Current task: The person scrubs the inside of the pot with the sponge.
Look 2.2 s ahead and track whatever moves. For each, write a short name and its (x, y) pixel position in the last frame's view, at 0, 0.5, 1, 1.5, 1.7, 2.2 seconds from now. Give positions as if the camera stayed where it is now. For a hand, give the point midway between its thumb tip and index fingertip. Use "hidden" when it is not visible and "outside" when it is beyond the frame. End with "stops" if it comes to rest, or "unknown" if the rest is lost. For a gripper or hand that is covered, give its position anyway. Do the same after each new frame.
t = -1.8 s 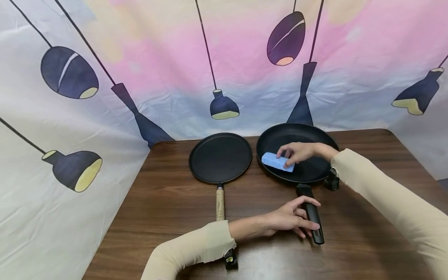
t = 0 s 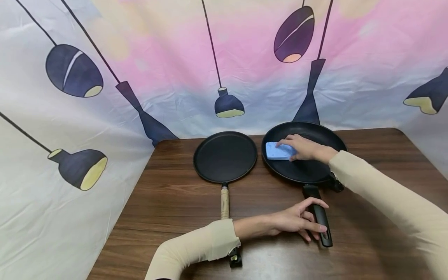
blue sponge: (280, 151) (280, 140) (304, 134) (298, 135) (282, 140) (285, 146)
right hand: (277, 153) (280, 141) (305, 135) (293, 135) (279, 142) (283, 149)

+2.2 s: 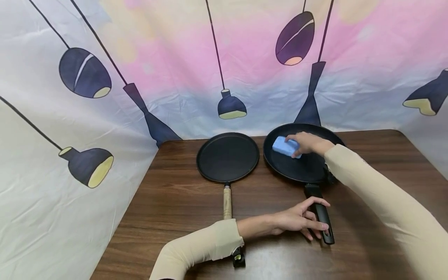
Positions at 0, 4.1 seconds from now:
blue sponge: (286, 147) (307, 142)
right hand: (285, 149) (306, 144)

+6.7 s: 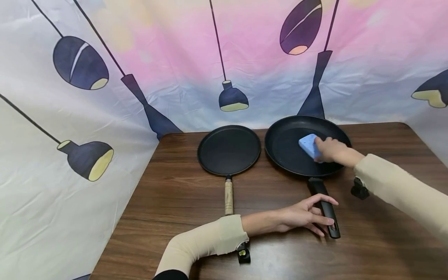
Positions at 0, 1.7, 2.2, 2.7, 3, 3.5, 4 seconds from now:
blue sponge: (311, 146) (321, 146) (291, 155) (284, 154) (310, 163) (318, 144) (306, 160)
right hand: (309, 151) (322, 150) (286, 156) (282, 159) (310, 164) (319, 147) (301, 165)

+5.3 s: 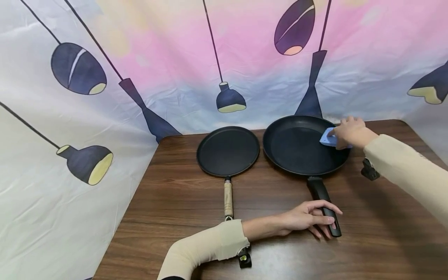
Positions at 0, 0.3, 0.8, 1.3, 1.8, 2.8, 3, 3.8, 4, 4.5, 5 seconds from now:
blue sponge: (334, 138) (343, 158) (308, 166) (277, 149) (292, 127) (339, 149) (340, 152) (342, 154) (329, 148) (334, 134) (360, 130)
right hand: (331, 141) (333, 158) (298, 164) (270, 150) (288, 130) (336, 149) (335, 154) (332, 155) (324, 147) (332, 133) (358, 130)

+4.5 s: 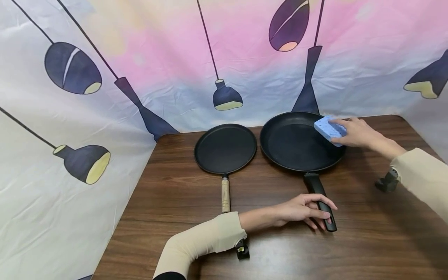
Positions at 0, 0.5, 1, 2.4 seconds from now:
blue sponge: (330, 131) (356, 126) (366, 133) (365, 144)
right hand: (328, 130) (354, 126) (365, 130) (366, 139)

